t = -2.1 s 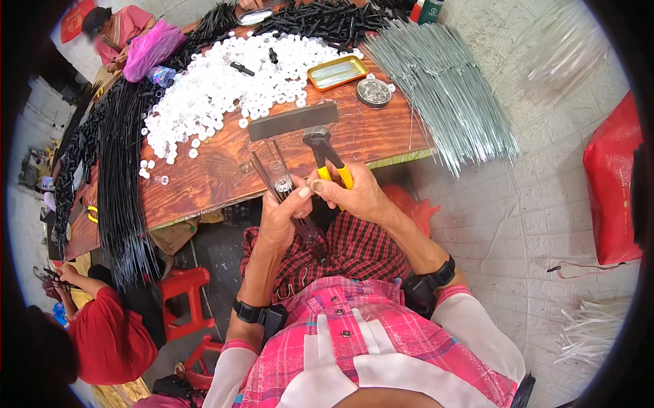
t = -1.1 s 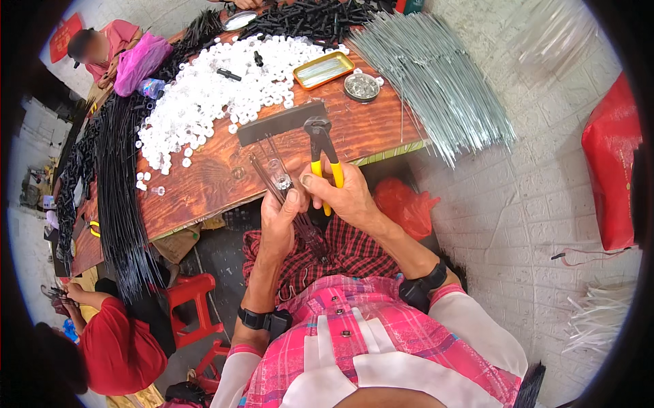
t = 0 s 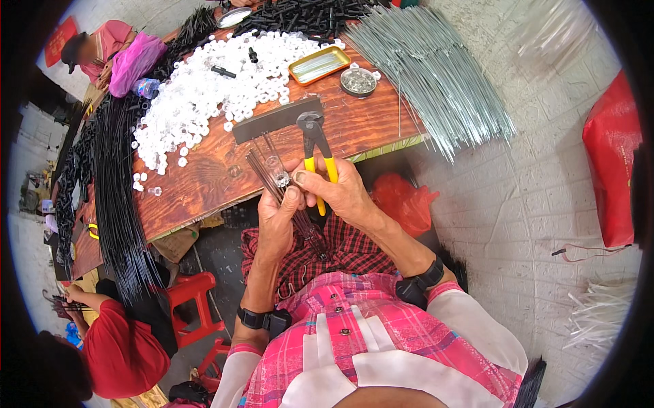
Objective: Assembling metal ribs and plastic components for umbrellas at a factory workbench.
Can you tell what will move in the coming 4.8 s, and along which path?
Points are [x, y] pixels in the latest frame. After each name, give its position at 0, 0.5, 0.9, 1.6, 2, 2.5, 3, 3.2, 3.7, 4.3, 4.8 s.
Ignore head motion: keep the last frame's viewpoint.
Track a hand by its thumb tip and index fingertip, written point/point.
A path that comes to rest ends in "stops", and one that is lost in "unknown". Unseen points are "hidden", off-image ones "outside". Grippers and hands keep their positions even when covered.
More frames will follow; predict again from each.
yellow-handled pincers: [318, 155] [305, 163] [326, 166] [320, 193] [318, 191] [323, 198] [335, 192] [305, 189] [315, 181] [315, 146] [325, 126]
dark folded umbrella frame with hub: [284, 187] [284, 187] [278, 190] [276, 190] [279, 188] [280, 196] [285, 196] [273, 187] [272, 192] [260, 195] [309, 266]
left hand: [293, 187]/[296, 164] [293, 187]/[291, 163] [283, 190]/[293, 160] [284, 193]/[294, 175] [288, 189]/[295, 171] [290, 195]/[297, 179] [295, 195]/[301, 180] [280, 185]/[283, 170] [271, 190]/[288, 178] [270, 194]/[273, 172] [330, 256]/[330, 236]
right hand: [301, 175]/[292, 174] [298, 175]/[302, 162] [319, 179]/[320, 193] [328, 207]/[336, 212] [333, 201]/[342, 192] [333, 217]/[346, 221] [336, 211]/[349, 213] [323, 195]/[337, 186] [331, 195]/[344, 182] [323, 161]/[332, 149] [347, 162]/[336, 173]

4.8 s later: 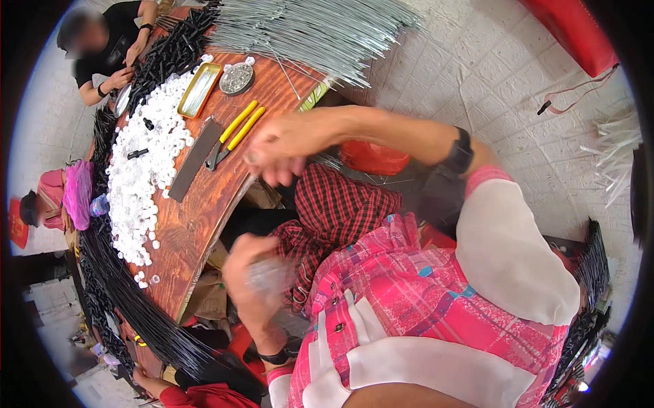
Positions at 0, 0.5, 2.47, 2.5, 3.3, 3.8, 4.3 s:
dark folded umbrella frame with hub: [268, 275] [374, 163] hidden hidden hidden hidden hidden
bunch of silver umbrella ribs: hidden hidden hidden hidden [286, 1] [131, 46] [118, 184]
left hand: [284, 255]/[268, 239] [384, 198]/[392, 151] [328, 225]/[326, 209] [328, 225]/[326, 209] [324, 227]/[321, 209] [324, 222]/[322, 204] [294, 235]/[296, 219]
right hand: [250, 163]/[259, 173] [402, 189]/[397, 183] [299, 27]/[315, 20] [299, 28]/[315, 20] outside/[273, 4] [146, 64]/[147, 83] [130, 189]/[141, 200]

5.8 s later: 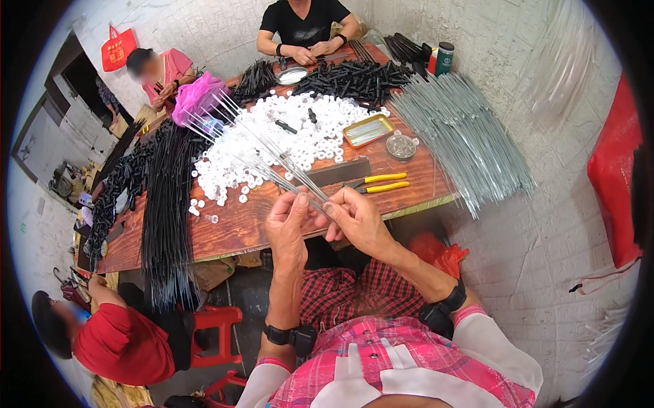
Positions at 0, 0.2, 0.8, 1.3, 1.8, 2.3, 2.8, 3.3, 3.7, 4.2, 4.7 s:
bunch of silver umbrella ribs: [284, 171] [285, 174] [288, 171] [276, 189] [266, 190] [338, 263] [353, 273] [342, 258] [342, 256] [329, 258] [326, 258]
left hand: [302, 195]/[303, 190] [303, 195]/[304, 196] [308, 194]/[305, 193] [274, 192]/[280, 189] [268, 198]/[274, 184] [324, 255]/[327, 247] [349, 265]/[350, 263] [338, 253]/[340, 253] [339, 254]/[340, 256] [333, 255]/[338, 251] [328, 256]/[333, 253]
right hand: [329, 206]/[328, 210] [328, 210]/[328, 211] [331, 203]/[334, 204] [367, 164]/[362, 169] [384, 189]/[375, 197] [376, 273]/[372, 273] [373, 288]/[371, 286] [358, 273]/[358, 276] [363, 271]/[362, 273] [389, 270]/[389, 272] [406, 248]/[409, 246]

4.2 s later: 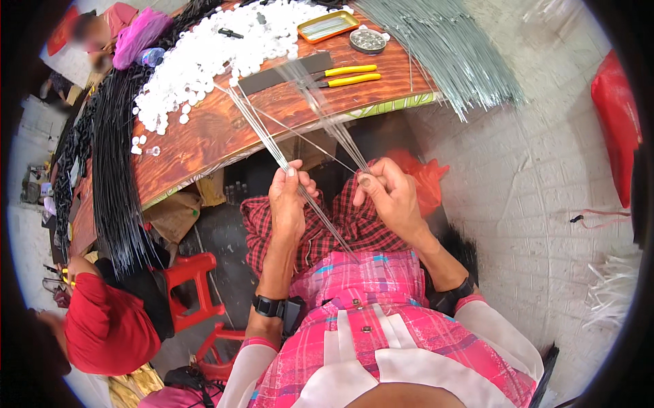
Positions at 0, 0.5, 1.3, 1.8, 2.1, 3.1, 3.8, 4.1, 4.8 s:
bunch of silver umbrella ribs: [289, 171] [284, 170] [284, 172] [283, 171] [284, 178] [294, 171] [300, 176] [288, 182] [307, 174]
left hand: [294, 168]/[301, 164] [289, 171]/[295, 167] [286, 173]/[292, 171] [285, 172]/[291, 169] [285, 173]/[291, 170] [297, 166]/[304, 164] [306, 168]/[305, 165] [294, 170]/[293, 168] [309, 169]/[310, 164]
right hand: [365, 179]/[366, 182] [386, 147]/[389, 145] [417, 116]/[408, 123] [412, 134]/[404, 139] [417, 126]/[413, 131] [370, 147]/[365, 151] [362, 166]/[358, 168] [411, 141]/[404, 144] [361, 187]/[359, 188]

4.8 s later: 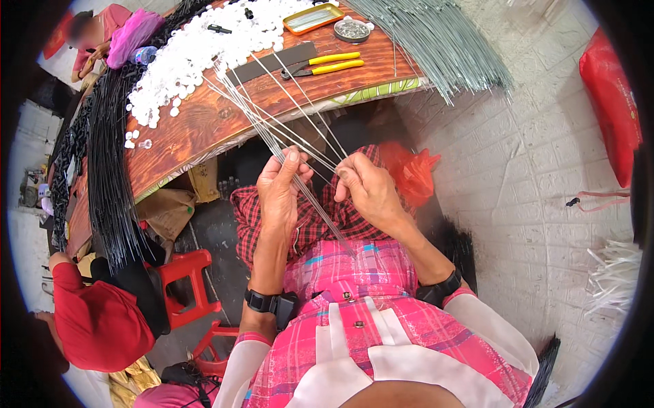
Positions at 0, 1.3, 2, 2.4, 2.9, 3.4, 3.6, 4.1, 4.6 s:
left hand: [293, 153]/[294, 150] [302, 161]/[293, 153] [294, 162]/[285, 156] [284, 157]/[277, 153] [302, 157]/[297, 151] [285, 156]/[294, 149] [283, 156]/[294, 149] [306, 158]/[302, 151] [308, 159]/[303, 153]
right hand: [345, 170]/[343, 171] [426, 116]/[412, 121] [318, 167]/[320, 170] [305, 167]/[308, 173] [316, 168]/[317, 176] [315, 172]/[315, 178] [314, 173]/[315, 178] [317, 169]/[313, 178] [320, 168]/[317, 177]

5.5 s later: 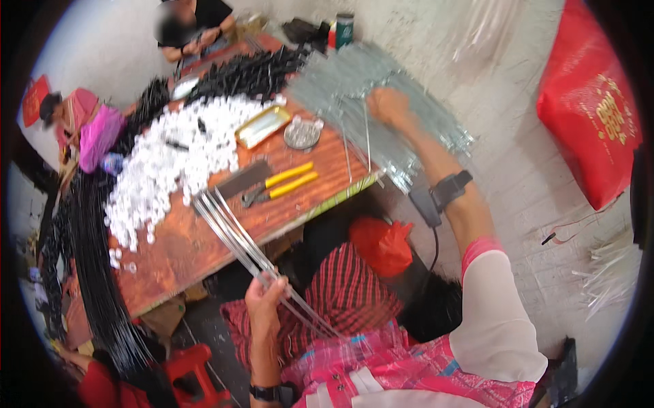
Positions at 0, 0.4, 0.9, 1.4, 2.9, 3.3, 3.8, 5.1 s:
bunch of silver umbrella ribs: [264, 270] [269, 271] [271, 272] [271, 275] [265, 268] [265, 264] [259, 257] [255, 253]
left hand: [281, 280]/[275, 270] [283, 274]/[278, 264] [281, 275]/[276, 263] [280, 275]/[274, 263] [256, 260]/[271, 262] [245, 250]/[262, 251] [249, 247]/[262, 239] [250, 252]/[265, 244]
right hand: [369, 101]/[378, 103] [356, 137]/[357, 130] [298, 295]/[299, 301] [300, 289]/[304, 294] [286, 284]/[286, 289] [281, 272]/[281, 278] [268, 264]/[263, 273] [263, 265]/[260, 275]

